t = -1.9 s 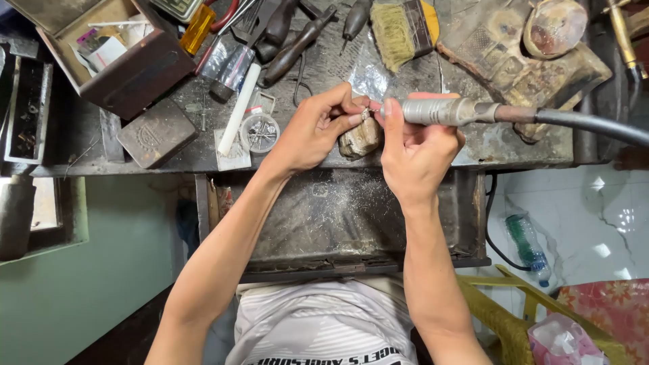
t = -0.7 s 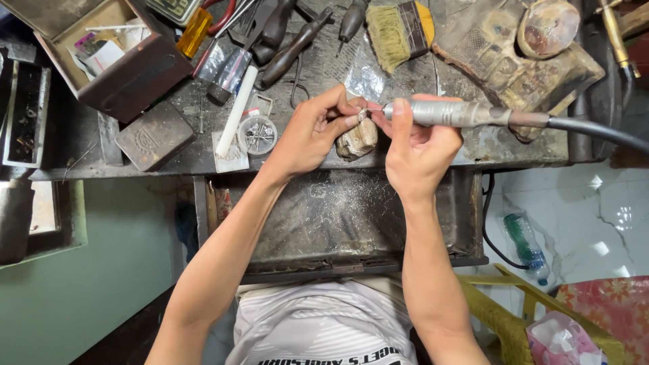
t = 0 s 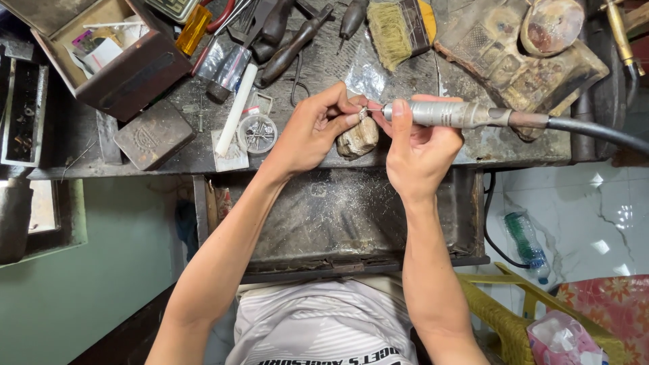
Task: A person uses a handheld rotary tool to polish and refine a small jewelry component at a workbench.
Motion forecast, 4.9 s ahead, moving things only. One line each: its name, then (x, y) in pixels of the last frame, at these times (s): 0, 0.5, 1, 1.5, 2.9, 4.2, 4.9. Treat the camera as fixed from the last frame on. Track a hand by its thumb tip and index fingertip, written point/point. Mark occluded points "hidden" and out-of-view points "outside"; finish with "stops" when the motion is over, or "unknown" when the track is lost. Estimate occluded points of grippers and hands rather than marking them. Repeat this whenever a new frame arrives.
left hand: (361, 117)/(354, 120) (362, 117)/(354, 119) (360, 116)/(355, 114) stops
right hand: (399, 102)/(406, 98) (380, 103)/(397, 98) (403, 103)/(412, 96) (410, 109)/(420, 102) (385, 104)/(400, 101) (399, 105)/(408, 101) (381, 106)/(402, 103)

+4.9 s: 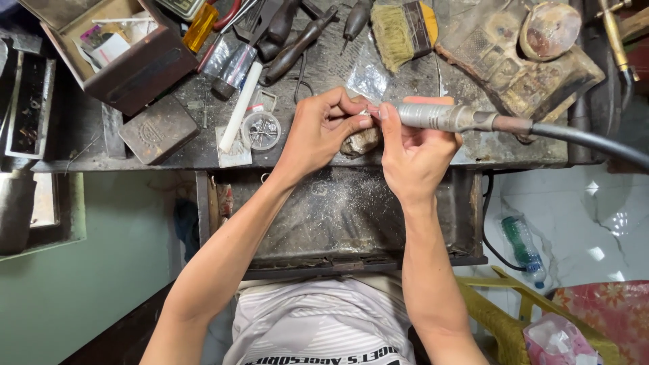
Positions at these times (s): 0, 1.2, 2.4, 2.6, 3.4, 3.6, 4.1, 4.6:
silver rotary tool handpiece: (446, 118) (479, 133) (420, 139) (415, 139) (454, 129) (458, 129) (461, 129) (464, 130)
white wax stick: (240, 107) (240, 107) (312, 131) (323, 132) (237, 98) stops
small silver ring: (365, 114) (313, 122) (313, 122) (313, 122) (313, 122) (313, 122) (321, 128) (335, 129)
left hand: (372, 119)/(363, 113) (334, 158)/(341, 141) (309, 146)/(306, 141) (322, 148)/(319, 143) (292, 112)/(314, 98) (305, 111)/(323, 102) (313, 131)/(328, 115) (341, 130)/(347, 105)
right hand: (385, 106)/(405, 103) (435, 106)/(451, 101) (370, 130)/(387, 119) (368, 132)/(386, 123) (419, 115)/(457, 104) (422, 115)/(460, 104) (426, 115)/(463, 105) (432, 114)/(466, 106)

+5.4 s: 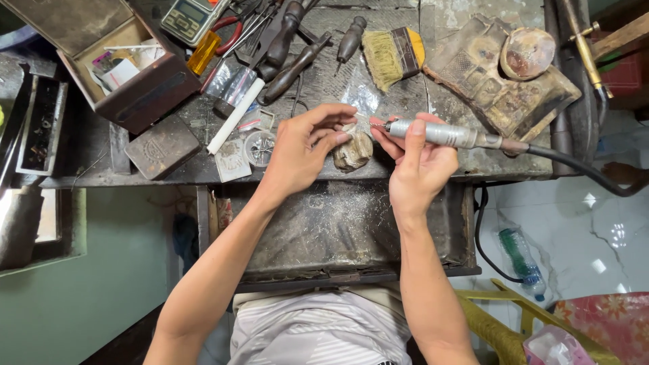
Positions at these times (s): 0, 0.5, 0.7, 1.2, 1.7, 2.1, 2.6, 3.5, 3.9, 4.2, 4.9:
left hand: (349, 134)/(357, 107) (360, 145)/(363, 119) (367, 139)/(364, 119) (358, 134)/(361, 121) (360, 133)/(357, 128) (361, 132)/(354, 132) (361, 134)/(353, 134) (361, 135)/(351, 136) (361, 134)/(351, 136) (358, 135)/(349, 137) (355, 135)/(348, 136)
right hand: (422, 124)/(419, 115) (429, 122)/(425, 113) (425, 123)/(420, 116) (418, 125)/(415, 117) (411, 126)/(413, 119) (411, 127)/(411, 120) (404, 127)/(408, 122) (405, 126)/(403, 122) (401, 126)/(403, 121) (397, 129)/(405, 123) (395, 126)/(402, 121)

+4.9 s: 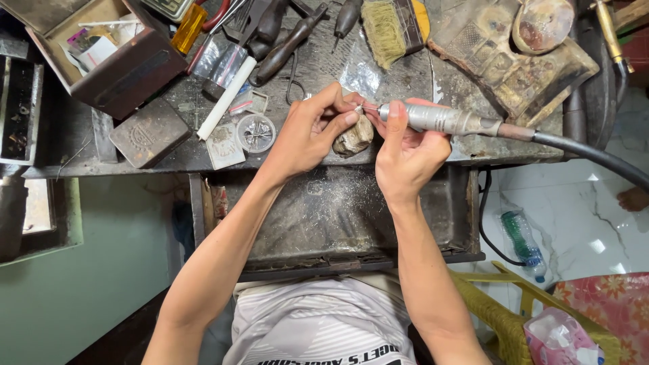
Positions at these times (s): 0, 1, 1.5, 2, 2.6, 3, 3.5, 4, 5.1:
silver rotary tool handpiece: (442, 120) (438, 113) (441, 110) (444, 110) (437, 102) (437, 102) (440, 106) (439, 108) (450, 114)
right hand: (398, 105)/(405, 99) (399, 101)/(407, 99) (392, 99)/(399, 98) (402, 98)/(402, 97) (391, 95)/(397, 98) (389, 94)/(397, 96) (392, 95)/(396, 99) (396, 97)/(401, 100) (403, 99)/(405, 100)

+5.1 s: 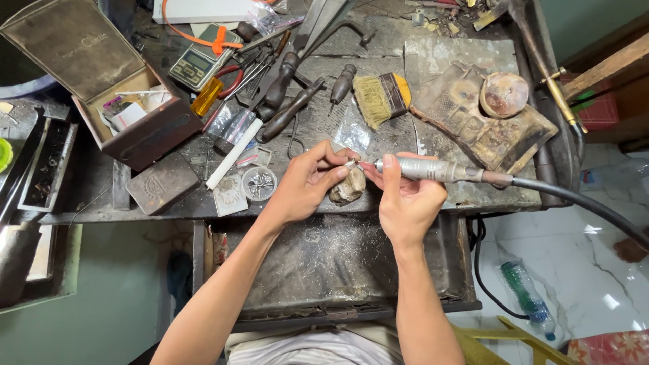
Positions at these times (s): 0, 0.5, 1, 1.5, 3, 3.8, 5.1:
silver rotary tool handpiece: (431, 170) (423, 172) (421, 170) (421, 167) (429, 168) (395, 185) (427, 168)
white wax stick: (234, 153) (234, 153) (234, 153) (234, 153) (234, 154) (313, 170) (230, 157)
small silver ring: (350, 165) (351, 164) (350, 165) (350, 164) (312, 172) hidden (351, 164)
left hand: (348, 169)/(341, 168) (350, 169)/(343, 167) (350, 169)/(343, 167) (349, 169)/(342, 166) (231, 175)/(219, 169) (312, 194)/(304, 192) (341, 163)/(342, 164)
right hand: (389, 158)/(391, 158) (379, 160)/(387, 158) (373, 158)/(383, 158) (376, 159)/(384, 160) (409, 172)/(405, 146) (369, 178)/(364, 168) (409, 160)/(401, 153)

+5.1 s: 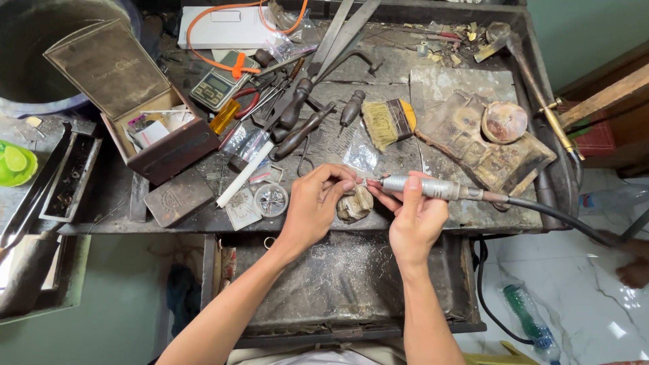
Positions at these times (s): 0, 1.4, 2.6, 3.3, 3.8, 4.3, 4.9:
right hand: (416, 181)/(407, 174) (406, 181)/(403, 175) (396, 174)/(393, 175) (397, 172)/(393, 173) (395, 172)/(394, 172) (406, 174)/(397, 173) (395, 178)/(393, 176)

